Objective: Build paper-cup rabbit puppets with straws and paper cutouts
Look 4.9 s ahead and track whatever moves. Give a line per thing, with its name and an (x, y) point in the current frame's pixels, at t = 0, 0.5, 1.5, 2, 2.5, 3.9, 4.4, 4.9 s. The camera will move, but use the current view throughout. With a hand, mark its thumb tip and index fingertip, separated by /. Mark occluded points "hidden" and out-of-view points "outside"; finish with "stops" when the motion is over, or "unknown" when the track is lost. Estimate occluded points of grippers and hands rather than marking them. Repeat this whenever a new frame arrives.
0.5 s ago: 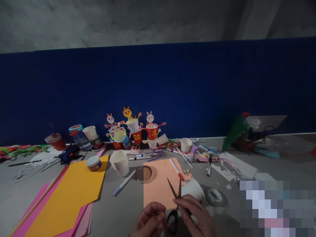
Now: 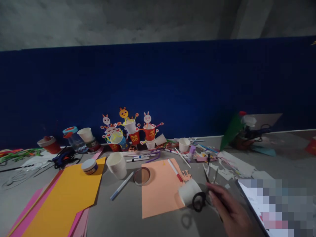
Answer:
black-handled scissors: (209, 190) (188, 199) (165, 172) (182, 182) (172, 199) hidden (168, 191) (173, 211)
single white paper cup: (189, 192) (177, 211) (153, 192) (148, 182) (147, 177) (149, 176) (149, 177) (149, 180)
right hand: (210, 195)/(205, 187) (189, 203)/(183, 199) (170, 175)/(171, 164) (177, 174)/(171, 174) (166, 196)/(161, 195) unknown

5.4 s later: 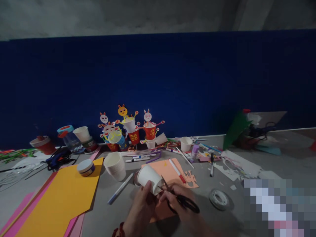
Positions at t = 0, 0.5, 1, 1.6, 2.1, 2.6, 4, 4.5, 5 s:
left hand: (152, 181)/(157, 182) (152, 183)/(154, 191) (153, 184)/(152, 195) (153, 183)/(150, 196) (154, 183)/(154, 190) (153, 185)/(152, 197) (153, 180)/(155, 180) (153, 184)/(154, 189) unknown
right hand: (166, 190)/(162, 202) (168, 186)/(164, 196) (170, 183)/(165, 194) (168, 186)/(164, 196) (167, 193)/(163, 201) unknown

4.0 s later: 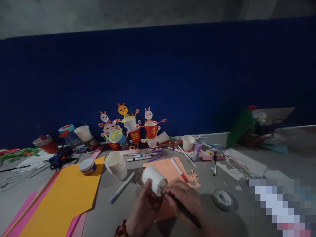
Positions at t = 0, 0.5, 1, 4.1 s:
black-handled scissors: (177, 201) (176, 192) (176, 192) (191, 199)
left hand: (154, 179)/(157, 179) (155, 184)/(155, 189) unknown
right hand: (167, 195)/(162, 194) (169, 184)/(167, 190) (172, 182)/(167, 187) (197, 199)/(186, 196)

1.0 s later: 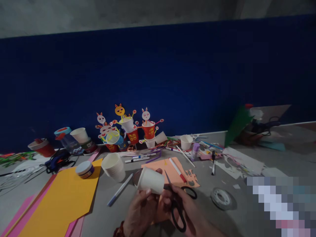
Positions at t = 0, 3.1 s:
black-handled scissors: (174, 194) (189, 200)
right hand: (170, 184)/(165, 189) (196, 199)/(185, 196)

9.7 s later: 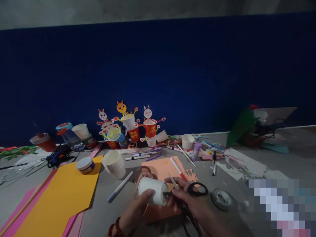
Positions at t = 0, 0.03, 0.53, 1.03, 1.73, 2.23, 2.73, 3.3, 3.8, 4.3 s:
black-handled scissors: (182, 195) (181, 195) (183, 196) (181, 196) (181, 200) (191, 192) (178, 195) (180, 189) (179, 192) (178, 192)
single white paper cup: (153, 191) (153, 191) (152, 191) (152, 192) (154, 196) (153, 196) (152, 190) (148, 186) (151, 185) (153, 187)
left hand: (152, 189)/(151, 181) (152, 188)/(151, 181) (150, 186)/(153, 178) (152, 191)/(151, 181) (156, 189)/(154, 185) (149, 180)/(156, 180) (146, 182)/(146, 165) (142, 174)/(146, 168) (144, 171)/(156, 174) (147, 173)/(160, 177)
right hand: (171, 186)/(166, 182) (171, 186)/(166, 182) (173, 189)/(170, 184) (170, 189)/(165, 182) (171, 200)/(163, 193) (181, 182)/(175, 176) (166, 194)/(164, 190) (172, 184)/(167, 177) (169, 189)/(165, 182) (170, 191)/(164, 182)

